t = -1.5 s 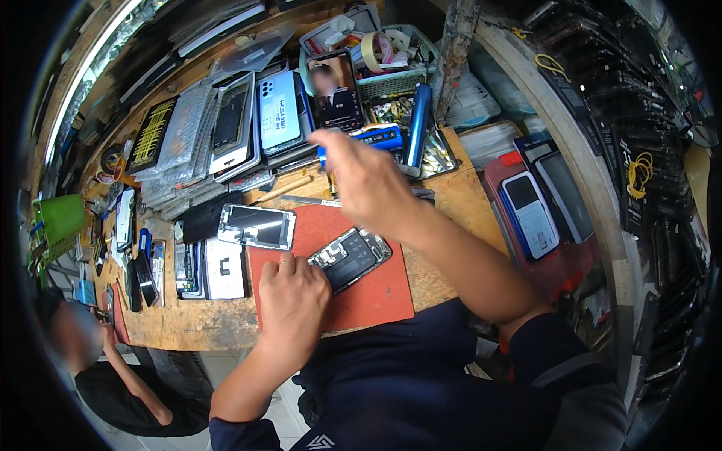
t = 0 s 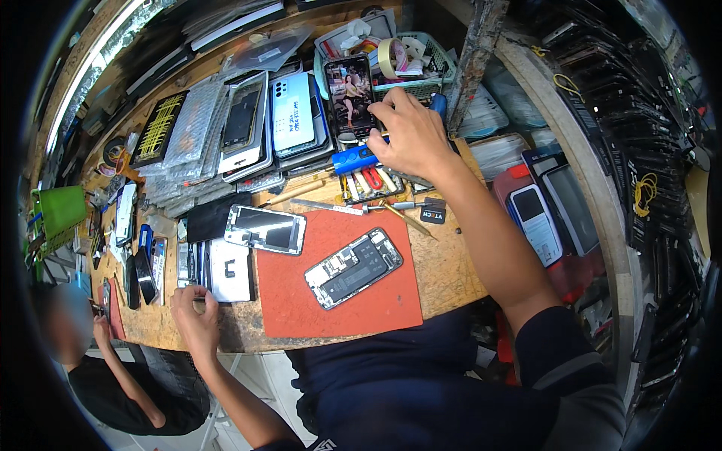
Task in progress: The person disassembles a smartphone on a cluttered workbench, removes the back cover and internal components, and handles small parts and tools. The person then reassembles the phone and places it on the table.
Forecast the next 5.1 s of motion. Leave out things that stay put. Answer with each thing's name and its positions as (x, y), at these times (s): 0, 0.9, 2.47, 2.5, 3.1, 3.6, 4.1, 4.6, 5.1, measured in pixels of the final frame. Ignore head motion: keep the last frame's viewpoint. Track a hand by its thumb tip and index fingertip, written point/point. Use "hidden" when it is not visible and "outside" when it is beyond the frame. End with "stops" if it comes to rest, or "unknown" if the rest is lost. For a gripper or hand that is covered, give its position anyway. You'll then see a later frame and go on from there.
opened smartphone body with exposed battery: (353, 268) (353, 268) (353, 268) (353, 268) (353, 268) (353, 268) (361, 280) stops
left hand: (207, 297)/(203, 295) (213, 295)/(208, 295) (282, 307)/(286, 297) (282, 307)/(286, 297) (280, 303)/(282, 293) (279, 291)/(276, 287) (325, 333)/(324, 296) (312, 284)/(308, 282) (322, 286)/(317, 280)
right hand: (376, 133)/(377, 112) (376, 135)/(376, 112) (379, 140)/(376, 111) (380, 139)/(376, 110) (341, 234)/(334, 216) (338, 254)/(348, 243) (348, 252)/(353, 242) (348, 252)/(348, 240) (342, 229)/(332, 221)

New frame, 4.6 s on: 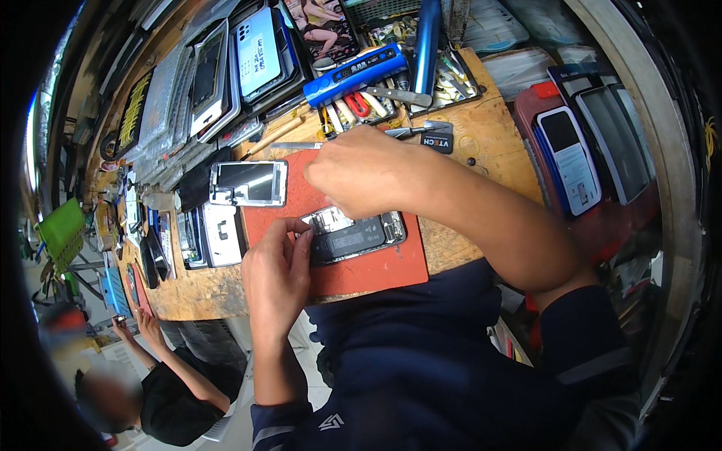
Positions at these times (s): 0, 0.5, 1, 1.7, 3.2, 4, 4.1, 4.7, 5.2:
left hand: (304, 237)/(300, 235) (314, 239)/(308, 232) (314, 239)/(307, 234) (315, 239)/(311, 232) (315, 246)/(315, 235) (316, 231)/(316, 227) (317, 232)/(316, 228) (318, 229)/(321, 223) (316, 255)/(320, 236)
right hand: (342, 195)/(341, 182) (333, 170)/(321, 161) (331, 168)/(321, 163) (326, 169)/(317, 162) (329, 166)/(316, 160) (339, 163)/(323, 155) (340, 164)/(324, 156) (330, 167)/(328, 156) (333, 164)/(324, 155)

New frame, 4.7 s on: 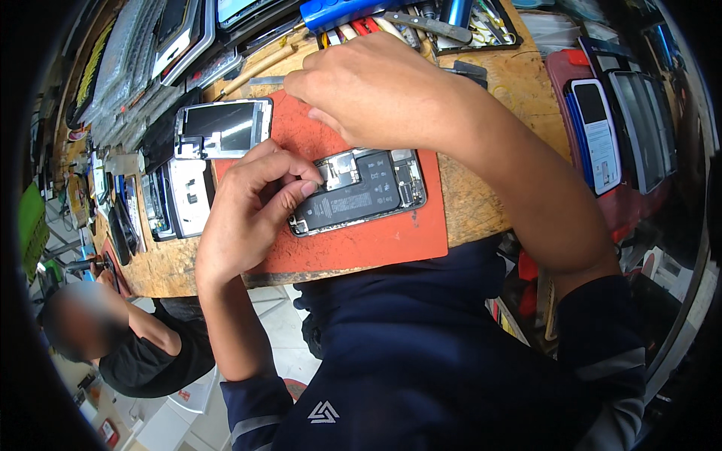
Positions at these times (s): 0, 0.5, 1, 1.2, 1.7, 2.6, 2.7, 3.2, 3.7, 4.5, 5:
opened smartphone body with exposed battery: (355, 188) (351, 190) (353, 188) (352, 190) (349, 193) (364, 175) (366, 174) (348, 190) stops
small camera module with flex cables: hidden hidden hidden hidden hidden hidden hidden hidden (248, 190) (255, 50) (263, 71)
left hand: (309, 187)/(312, 179) (306, 219)/(311, 195) (308, 205)/(307, 195) (307, 200)/(306, 192) (261, 214)/(252, 212) (311, 202)/(301, 196) (313, 200)/(301, 194) (302, 219)/(282, 190) (248, 219)/(208, 164) (258, 59)/(254, 36) (252, 86)/(239, 75)
right hand: (326, 108)/(323, 95) (329, 105)/(319, 93) (326, 107)/(320, 95) (332, 105)/(318, 94) (334, 106)/(318, 98) (340, 105)/(340, 90) (340, 104)/(340, 90) (332, 107)/(333, 90) (302, 112)/(304, 88) (294, 60)/(291, 42) (290, 68)/(286, 61)

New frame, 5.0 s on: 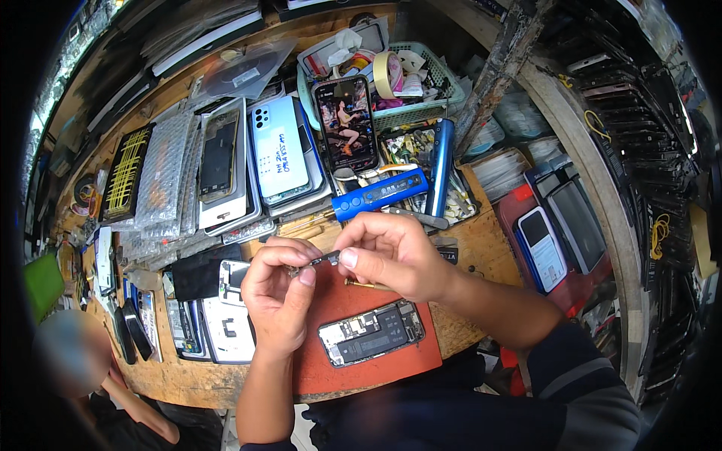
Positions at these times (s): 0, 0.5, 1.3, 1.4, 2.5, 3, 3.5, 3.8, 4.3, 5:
small camera module with flex cables: (319, 260) (323, 266) (353, 247) (359, 234) (329, 257) (328, 256) (329, 254) (329, 253) (324, 259) (323, 260)
left hand: (313, 271)/(300, 260) (325, 275)/(314, 262) (353, 260)/(349, 248) (366, 252)/(359, 239) (328, 264)/(319, 256) (327, 265)/(318, 257) (328, 263)/(320, 259) (324, 260)/(324, 257) (313, 251)/(318, 254) (311, 251)/(315, 249)
right hand: (341, 262)/(333, 253) (340, 264)/(331, 264) (379, 247)/(367, 243) (393, 228)/(387, 227) (342, 261)/(336, 261) (341, 261)/(335, 259) (341, 258)/(333, 248) stops

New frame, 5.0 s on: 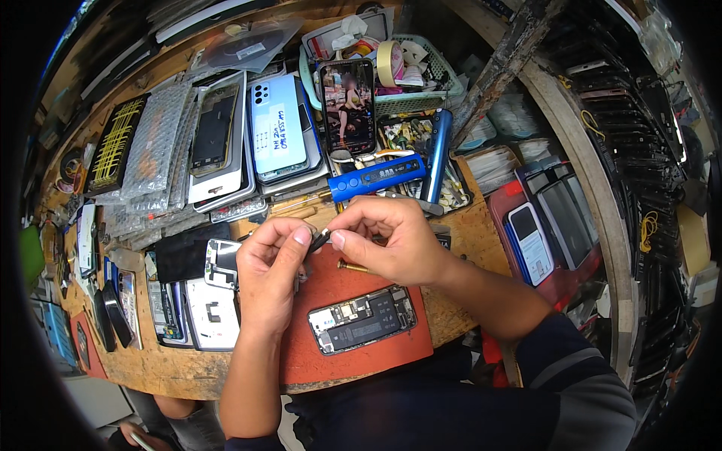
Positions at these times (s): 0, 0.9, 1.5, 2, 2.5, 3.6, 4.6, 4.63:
left hand: (305, 230)/(309, 230) (319, 242)/(306, 209) (318, 243)/(305, 212) (319, 250)/(306, 227) (316, 251)/(300, 227) (324, 263)/(288, 217) (308, 240)/(300, 201) (304, 240)/(299, 200)

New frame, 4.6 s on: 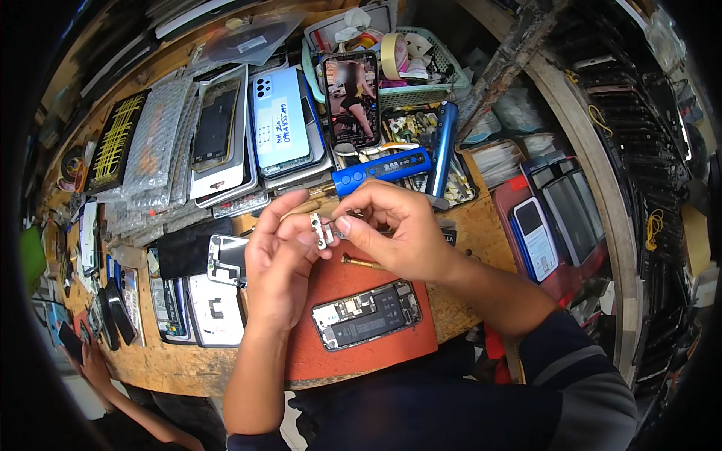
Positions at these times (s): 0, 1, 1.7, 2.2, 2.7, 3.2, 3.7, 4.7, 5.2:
small camera module with flex cables: (322, 231) (304, 219) (292, 217) (293, 215) (322, 178) (299, 251) (310, 208) (302, 203) (300, 210)
left hand: (308, 230)/(302, 190) (320, 225)/(293, 188) (309, 222)/(298, 199) (306, 219)/(290, 190) (217, 200)/(253, 206) (203, 203)/(244, 211) (229, 197)/(254, 189) (217, 203)/(245, 201) (217, 201)/(246, 198)
right hand: (339, 224)/(336, 219) (330, 233)/(331, 227) (328, 231)/(323, 224) (333, 230)/(332, 219) (349, 197)/(351, 199) (333, 250)/(336, 249) (345, 222)/(345, 218) (339, 226)/(338, 224) (341, 227)/(340, 225)

